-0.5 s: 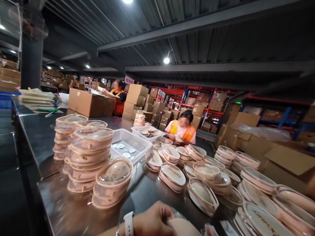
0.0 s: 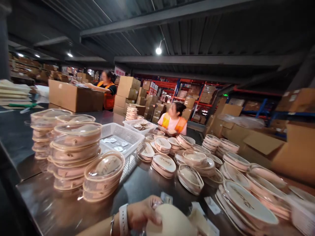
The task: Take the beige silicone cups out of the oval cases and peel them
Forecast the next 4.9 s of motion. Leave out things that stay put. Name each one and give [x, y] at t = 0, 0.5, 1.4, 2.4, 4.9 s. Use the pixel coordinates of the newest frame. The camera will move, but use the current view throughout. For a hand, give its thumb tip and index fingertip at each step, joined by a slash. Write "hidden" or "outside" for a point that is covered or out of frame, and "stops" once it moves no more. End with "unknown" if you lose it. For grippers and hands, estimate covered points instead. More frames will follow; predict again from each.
plain beige silicone cup: [170, 222] [174, 228] outside outside [168, 234]
left hand: [162, 221]/[161, 216] [163, 197]/[154, 200] [172, 210]/[167, 218] outside [170, 210]/[161, 217]

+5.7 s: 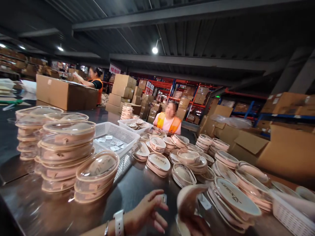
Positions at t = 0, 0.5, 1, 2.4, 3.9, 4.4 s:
beige silicone cup with black label: [193, 217] [192, 213] [185, 218] [182, 214] [155, 186] [163, 197]
plain beige silicone cup: [160, 209] [159, 197] [157, 195] [200, 206] [191, 227] [196, 221]
left hand: [160, 192]/[164, 194] [159, 218]/[156, 213] [159, 217]/[158, 206] [171, 226]/outside [163, 210]/[162, 218] [163, 216]/[161, 223]

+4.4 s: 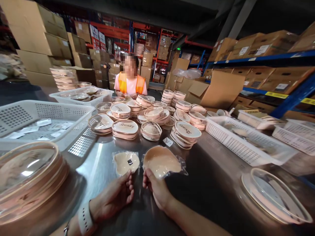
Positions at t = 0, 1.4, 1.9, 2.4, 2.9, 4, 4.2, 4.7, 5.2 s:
beige silicone cup with black label: [127, 163] [106, 181] [117, 198] [125, 226] [123, 226] [127, 233] stops
plain beige silicone cup: [161, 162] [151, 163] [155, 165] [155, 169] [151, 167] [138, 182] [134, 168] [134, 160] [139, 164]
left hand: [135, 171]/[134, 177] [130, 178]/[130, 182] [132, 176]/[134, 179] [140, 184]/[140, 190] [139, 181]/[133, 190] [137, 188]/[135, 190] [137, 176]/[134, 184] [137, 174]/[133, 188] [142, 186]/[142, 192]
right hand: [148, 167]/[143, 175] [141, 176]/[132, 173] [139, 175]/[137, 178] [141, 176]/[140, 184] [139, 176]/[143, 186] [137, 180]/[141, 188] [135, 182]/[135, 189] [135, 183]/[141, 195] [137, 179]/[142, 195]

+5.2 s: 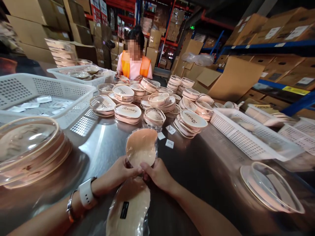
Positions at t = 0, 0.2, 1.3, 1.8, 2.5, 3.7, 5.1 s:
beige silicone cup with black label: [128, 208] [128, 210] hidden [138, 210] [143, 214] [136, 204] [118, 225]
plain beige silicone cup: [142, 148] [139, 150] [123, 197] [140, 179] [136, 185] [120, 160] [156, 175]
left hand: [145, 168]/[144, 174] [145, 169]/[143, 173] [136, 163]/[130, 163] [123, 207]/[121, 203] [123, 223]/[119, 216] [137, 164]/[139, 173] [143, 196]/[147, 186]
right hand: [139, 162]/[144, 177] [138, 163]/[142, 177] [142, 169]/[150, 175] [152, 183]/[148, 188] [151, 193]/[145, 194] [138, 173]/[142, 182] [168, 137]/[168, 134]

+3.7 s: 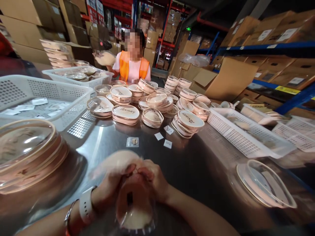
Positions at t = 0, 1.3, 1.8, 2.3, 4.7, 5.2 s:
beige silicone cup with black label: [135, 205] [117, 227] [124, 231] [123, 227] [120, 157] [120, 154]
plain beige silicone cup: [118, 162] [154, 175] [149, 162] [142, 155] [95, 125] [100, 126]
small white sachet: [169, 130] [169, 130] [166, 138] hidden [79, 131] [88, 133]
left hand: [135, 165]/[137, 174] [142, 196]/[146, 187] [136, 182]/[146, 169] [135, 177]/[133, 177] [104, 130]/[102, 130] [108, 132]/[111, 131]
right hand: [137, 174]/[140, 183] [166, 138]/[166, 134] [165, 136]/[167, 132] unknown

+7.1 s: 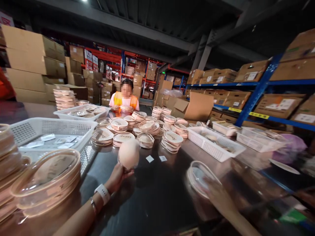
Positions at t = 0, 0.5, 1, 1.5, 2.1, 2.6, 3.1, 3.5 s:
beige silicone cup with black label: [129, 154] [115, 147] [146, 156] [161, 137] [155, 146] [159, 157] [152, 160] [147, 170]
clear oval case with pink rim: hidden [140, 173] [124, 157] [134, 160] [136, 167] [130, 161] [133, 163] [138, 173]
left hand: [130, 161]/[130, 158] [118, 154]/[112, 147] [135, 174]/[133, 157] [126, 159]/[127, 147] [134, 188]/[138, 164] [129, 164]/[134, 165] [128, 162]/[132, 162] [138, 178]/[137, 167]

